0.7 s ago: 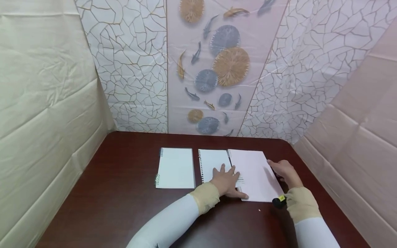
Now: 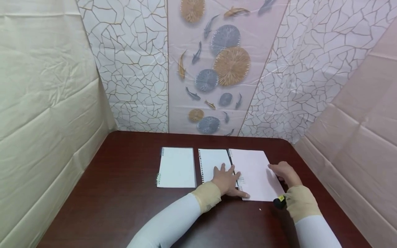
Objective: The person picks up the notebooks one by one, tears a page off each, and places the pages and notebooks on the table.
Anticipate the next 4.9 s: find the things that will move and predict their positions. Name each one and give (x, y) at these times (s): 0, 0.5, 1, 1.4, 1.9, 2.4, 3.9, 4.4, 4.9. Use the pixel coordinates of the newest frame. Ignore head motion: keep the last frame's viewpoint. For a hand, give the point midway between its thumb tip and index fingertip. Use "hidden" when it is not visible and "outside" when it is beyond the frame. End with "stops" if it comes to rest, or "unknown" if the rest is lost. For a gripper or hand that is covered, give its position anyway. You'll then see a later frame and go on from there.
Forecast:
pink spiral notebook: (256, 174) (256, 174) (260, 172) (262, 173) (259, 172) (260, 169) (249, 174) (240, 174) (238, 174)
left hand: (247, 183) (249, 185) (270, 195) (272, 194) (270, 184) (269, 178) (228, 165) (212, 170) (205, 181)

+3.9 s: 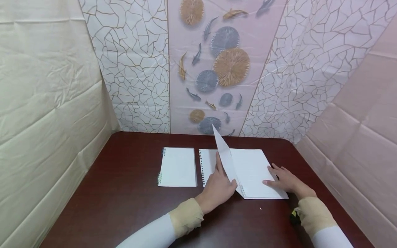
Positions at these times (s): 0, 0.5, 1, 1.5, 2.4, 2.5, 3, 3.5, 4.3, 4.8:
pink spiral notebook: (248, 172) (239, 173) (238, 173) (238, 174) (244, 174) (242, 173) (242, 173) (242, 173) (238, 173) (238, 173)
left hand: (228, 165) (213, 169) (206, 180) (206, 188) unknown
right hand: (269, 174) (269, 174) (269, 174) (269, 174) (269, 174) (268, 174) (268, 162) (262, 158) (267, 152) (265, 155)

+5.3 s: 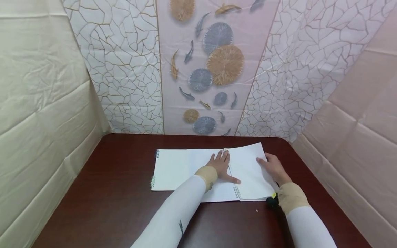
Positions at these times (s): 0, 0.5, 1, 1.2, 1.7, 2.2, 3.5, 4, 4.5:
white notebook page: (252, 172) (252, 172) (254, 172) (254, 172) (255, 171) (257, 174) (271, 174) (270, 168) (287, 168)
right hand: (261, 156) (262, 156) (263, 156) (263, 157) (265, 156) (272, 164) (288, 165) (287, 159) (303, 160)

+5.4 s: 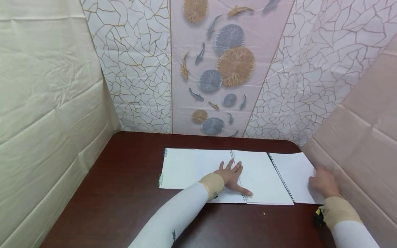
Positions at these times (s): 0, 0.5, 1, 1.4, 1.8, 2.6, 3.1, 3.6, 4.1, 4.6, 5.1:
pink spiral notebook: (243, 176) (243, 176) (243, 176) (243, 176) (243, 176) (243, 176) (242, 177) (243, 177) (243, 177) (250, 178) (256, 178)
left hand: (250, 179) (249, 178) (250, 176) (219, 155) (207, 152) (207, 152) (206, 152) (205, 157) (210, 156) (225, 159) (244, 165)
right hand: (318, 174) (297, 154) (270, 152) (268, 171) (268, 178) stops

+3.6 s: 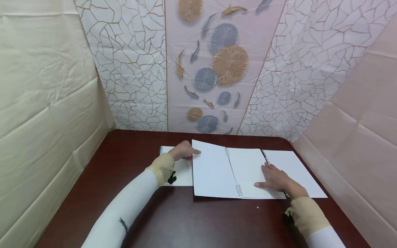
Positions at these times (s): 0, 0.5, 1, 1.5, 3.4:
pink spiral notebook: (237, 172) (237, 173) (244, 173) (250, 173) (256, 170)
left hand: (200, 153) (205, 153) (219, 155) (238, 160) (268, 185)
right hand: (262, 174) (262, 174) (262, 174) (262, 174) (274, 166)

